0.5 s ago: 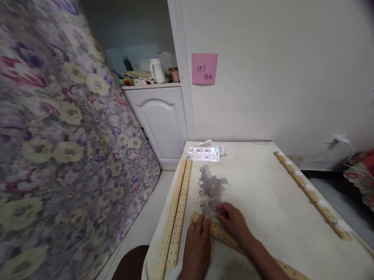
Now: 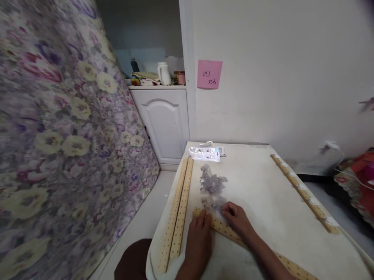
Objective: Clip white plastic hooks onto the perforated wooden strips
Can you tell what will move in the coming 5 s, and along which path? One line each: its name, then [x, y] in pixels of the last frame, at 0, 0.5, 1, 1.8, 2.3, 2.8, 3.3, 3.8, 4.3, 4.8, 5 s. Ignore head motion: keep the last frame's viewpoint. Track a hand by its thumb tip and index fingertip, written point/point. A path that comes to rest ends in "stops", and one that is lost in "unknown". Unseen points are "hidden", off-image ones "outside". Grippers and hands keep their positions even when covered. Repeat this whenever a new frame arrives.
perforated wooden strip: [255, 246] [255, 246] [255, 246] [255, 246] [255, 246] [250, 242] [255, 262] [253, 259] stops
translucent plastic hook: [219, 207] [233, 210] [235, 208] [230, 215] [225, 231] [212, 236] [203, 246] [221, 256] [223, 256] [206, 237] [201, 226]
left hand: [202, 231]/[210, 216] [210, 211]/[207, 199] [217, 204]/[220, 207] [225, 215]/[228, 215] [227, 224]/[225, 230] [214, 231]/[212, 238] [204, 241]/[204, 245] [220, 255]/[220, 252] [224, 273]/[218, 251] [208, 245]/[203, 237] [204, 235]/[199, 228]
right hand: [224, 212]/[224, 214] [235, 218]/[236, 222] [237, 216]/[238, 220] [235, 227]/[236, 228] [233, 237]/[231, 236] [251, 251]/[245, 236] [255, 272]/[249, 255] [227, 253]/[226, 249] [229, 250]/[228, 244] [215, 231]/[209, 225] [210, 221]/[203, 216]

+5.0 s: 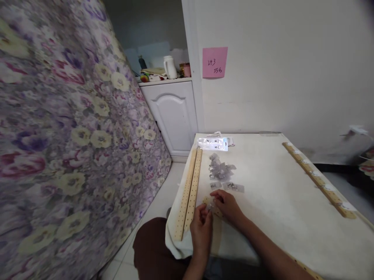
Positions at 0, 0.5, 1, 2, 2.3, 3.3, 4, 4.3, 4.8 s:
perforated wooden strip: [259, 236] [259, 236] [259, 236] [259, 236] [259, 236] [253, 233] [243, 236] stops
left hand: [212, 212]/[207, 207] [208, 207]/[204, 201] stops
right hand: [217, 201]/[211, 197] [215, 198]/[209, 193] [215, 197]/[210, 192] [212, 201]/[210, 193] [212, 201]/[210, 194] [238, 221]/[237, 212] [242, 239]/[240, 228] [239, 225]/[237, 220] [215, 185]/[214, 183]

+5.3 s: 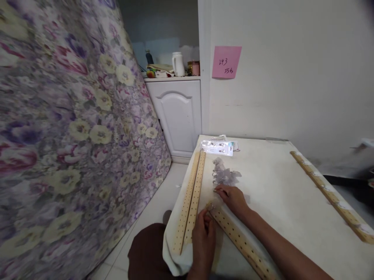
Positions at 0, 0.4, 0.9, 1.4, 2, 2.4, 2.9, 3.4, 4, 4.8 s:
translucent plastic hook: [217, 191] [222, 222] [226, 235] [232, 236] [226, 221] stops
left hand: [211, 219]/[209, 210] [218, 227]/[217, 224] [226, 232]/[227, 241] [227, 231]/[226, 242] [223, 224]/[222, 230] [223, 230]/[221, 223] [223, 230]/[222, 221] [222, 229]/[222, 221] [220, 229]/[221, 222] [222, 235]/[226, 223]
right hand: [219, 190]/[216, 191] [229, 220]/[223, 220] [232, 237]/[224, 239] [239, 228]/[235, 225] [231, 215]/[229, 215] stops

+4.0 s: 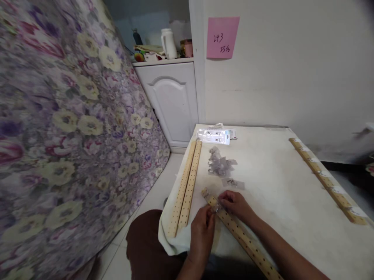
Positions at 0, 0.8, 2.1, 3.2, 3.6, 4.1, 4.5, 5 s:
perforated wooden strip: [240, 235] [240, 235] [240, 235] [241, 235] [244, 237] [236, 222] [232, 221] [228, 215]
translucent plastic hook: [215, 208] [216, 207] [216, 207] [211, 187] stops
left hand: [212, 215]/[213, 208] [213, 220]/[218, 210] [212, 220]/[218, 210] [211, 217]/[215, 210] [212, 218]/[215, 213] stops
right hand: [222, 201]/[220, 202] [223, 201]/[220, 201] [220, 202]/[220, 201] [253, 239]/[255, 237] [262, 266]/[255, 245] [244, 239]/[243, 229] [235, 234]/[238, 226] [239, 186]/[239, 179]

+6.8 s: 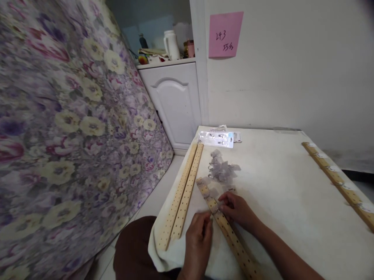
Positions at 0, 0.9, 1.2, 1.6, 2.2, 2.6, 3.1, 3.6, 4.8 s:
translucent plastic hook: [230, 190] [230, 190] [230, 190] [230, 190] [230, 190] [230, 190] [230, 190] [232, 190] [225, 210]
left hand: [211, 221]/[214, 216] [212, 222]/[216, 211] [212, 222]/[216, 210] [212, 222]/[216, 210] [212, 221]/[217, 211] [211, 221]/[217, 211] [211, 220]/[218, 211] [211, 219]/[212, 212] [225, 224]/[219, 207]
right hand: [222, 208]/[221, 203] [223, 208]/[221, 204] [223, 208]/[220, 203] [223, 209]/[221, 205] [223, 208]/[220, 204] [222, 208]/[220, 206] [220, 208]/[221, 204] [236, 193]/[235, 187] [233, 210]/[231, 203]

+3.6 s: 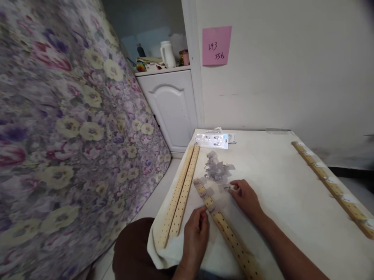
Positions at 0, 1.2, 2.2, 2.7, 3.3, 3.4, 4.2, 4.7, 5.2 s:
translucent plastic hook: [228, 188] [221, 207] [225, 229] stops
left hand: [207, 215]/[208, 210] [220, 219]/[214, 204] [225, 238]/[218, 223] [214, 250]/[222, 234] [213, 248]/[222, 230] stops
right hand: [231, 191]/[230, 186] [227, 205]/[226, 199] [232, 226]/[230, 220] [230, 222]/[230, 218] stops

